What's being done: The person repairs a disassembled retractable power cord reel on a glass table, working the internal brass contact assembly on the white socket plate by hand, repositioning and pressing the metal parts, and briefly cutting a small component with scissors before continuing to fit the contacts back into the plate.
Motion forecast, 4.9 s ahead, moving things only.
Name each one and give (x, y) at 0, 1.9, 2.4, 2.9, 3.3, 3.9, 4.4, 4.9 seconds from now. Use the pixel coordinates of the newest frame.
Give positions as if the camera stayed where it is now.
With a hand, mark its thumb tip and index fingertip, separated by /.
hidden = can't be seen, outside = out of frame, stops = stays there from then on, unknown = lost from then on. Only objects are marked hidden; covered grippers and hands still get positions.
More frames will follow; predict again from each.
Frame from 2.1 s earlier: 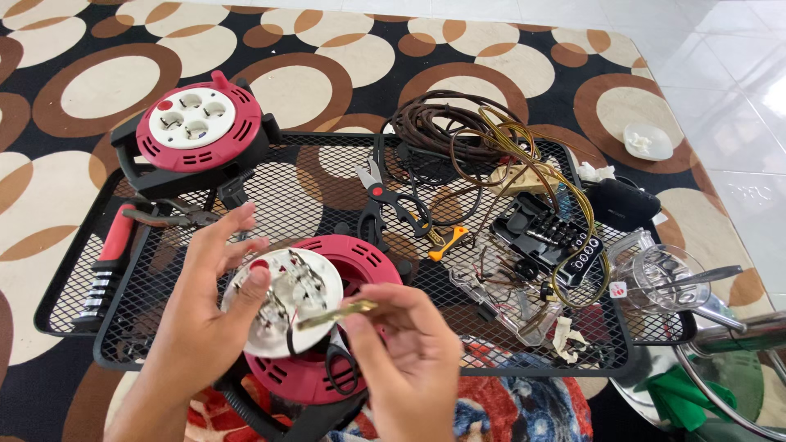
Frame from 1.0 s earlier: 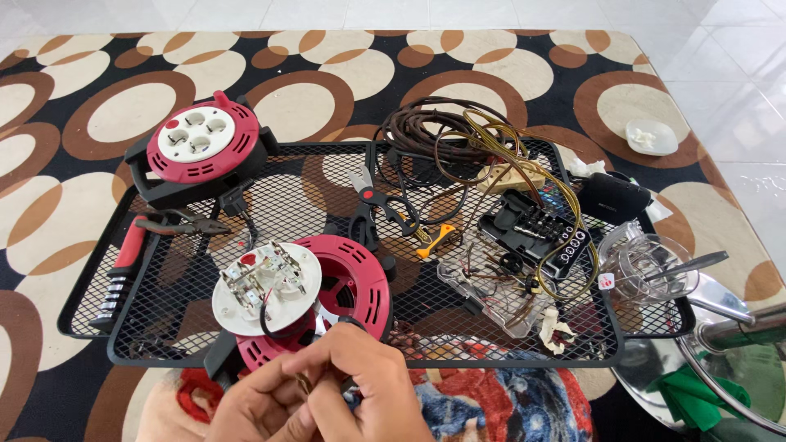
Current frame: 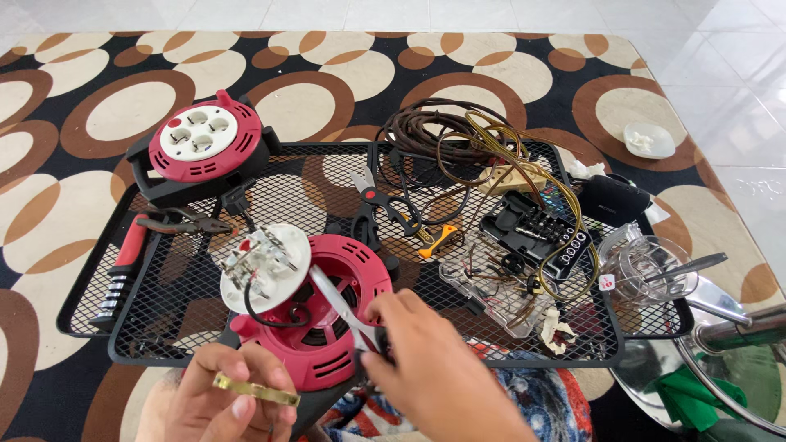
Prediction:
brass contact strip: (255, 390) (283, 251) (292, 264) (247, 285) (274, 303) (260, 295) (282, 300) (277, 314)
black-handled steel scissors: (357, 325) (348, 322) (355, 338) (335, 349) (355, 355) (403, 288) (404, 294) (404, 309)
left hand: (247, 392)/(242, 367) (268, 249)/(268, 242) (278, 266)/(280, 257) (232, 289)/(233, 275) (259, 305)/(260, 290) (263, 296)/(246, 292) (271, 310)/(266, 284) (288, 315)/(284, 296)
right hand: (369, 356)/(378, 322) (362, 432)/(367, 387) unknown

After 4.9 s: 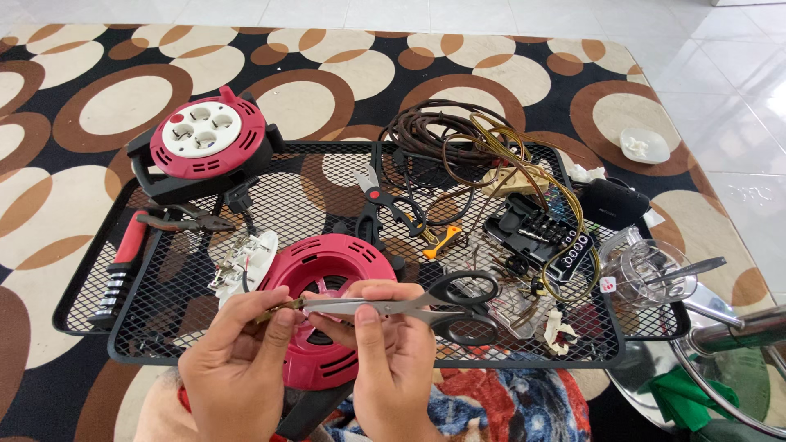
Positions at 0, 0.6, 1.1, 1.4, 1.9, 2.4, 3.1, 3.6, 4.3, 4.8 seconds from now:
brass contact strip: (278, 311) (280, 314) (287, 311) (292, 311) (293, 311) (296, 309) hidden hidden (186, 296) (186, 290)
black-handled steel scissors: (408, 307) (408, 309) (399, 298) (407, 303) (408, 311) (407, 312) (414, 245) (411, 263) stops
left hand: (288, 312)/(285, 293) (292, 313)/(289, 305) (288, 316)/(288, 311) (289, 318)/(289, 311) (287, 316)/(290, 305) (289, 315)/(292, 306) (284, 356)/(286, 340) (157, 322)/(179, 306) (210, 285)/(217, 311) (203, 294)/(196, 307)
right hand: (366, 306)/(365, 290) (365, 309)/(368, 295) (358, 307)/(357, 296) (363, 306)/(363, 290) (360, 312)/(360, 298) (365, 315)/(367, 301) (424, 282)/(433, 268) (411, 291)/(433, 271) (386, 332)/(396, 294) (375, 344)/(386, 306)

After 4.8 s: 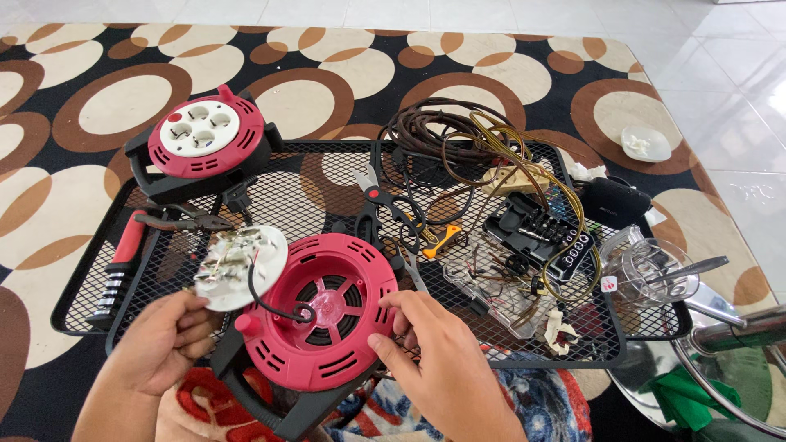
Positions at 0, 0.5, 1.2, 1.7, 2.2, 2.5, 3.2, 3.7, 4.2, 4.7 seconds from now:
white round socket plate: (241, 268) (265, 263) (255, 288) (356, 282) (363, 297) (362, 297) (361, 297) (361, 297) (358, 303) (357, 304)
brass contact strip: (184, 290) (183, 283) (174, 300) (250, 264) (306, 271) (313, 270) (317, 255) (326, 255) (327, 258) (337, 258)
opened red and black cord reel: (319, 313) (318, 320) (303, 328) stops
left hand: (202, 294)/(194, 307) (211, 294)/(221, 287) (192, 316)/(213, 304) (264, 275)/(290, 260) (311, 283)/(328, 256) (312, 286)/(318, 271) (306, 265)/(311, 262) (324, 263)/(328, 257) (332, 267)/(332, 252) (337, 272)/(334, 250)
right hand: (374, 344)/(385, 306) (306, 331)/(321, 313) (313, 267)/(331, 221) (397, 273)/(390, 252) (409, 298)/(412, 275) (413, 286)/(431, 259) (382, 248)/(374, 235) (376, 252)/(372, 243) stops

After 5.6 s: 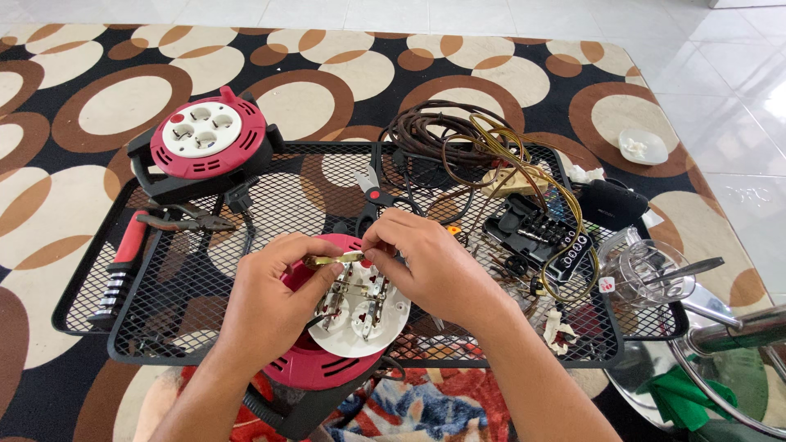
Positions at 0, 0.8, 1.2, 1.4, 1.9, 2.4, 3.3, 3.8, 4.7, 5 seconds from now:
right hand: (375, 260)/(375, 249) (373, 261)/(375, 255) (371, 261)/(377, 256) (371, 256)/(373, 249) (373, 254)/(369, 246) (371, 255)/(368, 249) (374, 250)/(366, 245) (371, 251)/(371, 241) (372, 252)/(365, 244) (372, 247)/(358, 230)

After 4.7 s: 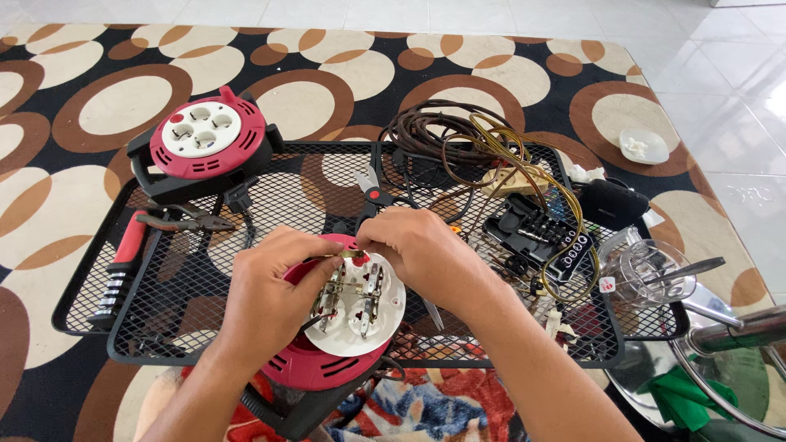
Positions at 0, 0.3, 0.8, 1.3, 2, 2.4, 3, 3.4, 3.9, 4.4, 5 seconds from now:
white round socket plate: (355, 303) (355, 303) (352, 304) (351, 306) (352, 306) (351, 306) (349, 308) (349, 308) (346, 313) (344, 316) (343, 319)
brass contact strip: (348, 253) (349, 249) (341, 252) (341, 252) (344, 253) (343, 255) (340, 273) (350, 284) (344, 292) (340, 290) (337, 292)
left hand: (338, 264)/(336, 247) (333, 260)/(337, 241) (338, 265)/(333, 248) (333, 265)/(330, 249) (331, 267)/(331, 250) (332, 272)/(330, 255) (341, 297)/(336, 265) (352, 319)/(343, 283) (334, 324)/(320, 293) (321, 316)/(318, 302) (315, 315)/(308, 304)
right hand: (372, 252)/(365, 244) (372, 247)/(358, 230) (364, 252)/(360, 237) (350, 270)/(355, 247) (376, 266)/(358, 247) (372, 264)/(360, 249) (359, 263)/(349, 252) (365, 266)/(353, 258) (368, 270)/(358, 264) (367, 272)/(359, 265) (358, 282)/(360, 271)

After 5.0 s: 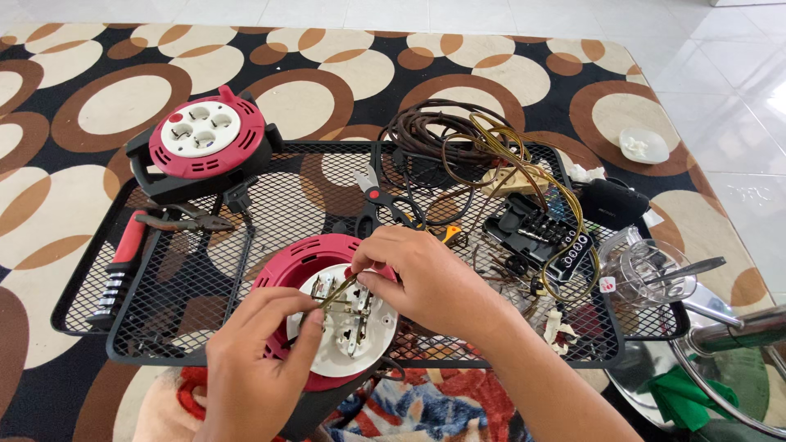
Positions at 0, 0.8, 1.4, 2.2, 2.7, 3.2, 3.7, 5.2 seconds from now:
brass contact strip: (336, 292) (334, 296) (334, 297) (327, 302) (328, 301) (325, 301) (324, 298) (340, 322)
left hand: (315, 315)/(308, 304) (338, 344)/(314, 306) (338, 344)/(311, 313) (303, 321)/(305, 309) (309, 324)/(310, 305) (308, 317)/(304, 303) (308, 312)/(304, 301) (350, 361)/(325, 323)
right hand: (358, 282)/(360, 271) (359, 289)/(360, 276) (361, 289)/(359, 278) (332, 332)/(340, 321) (337, 327)/(347, 319) (337, 321)/(345, 312) (344, 319)/(344, 312) (371, 302)/(350, 303)

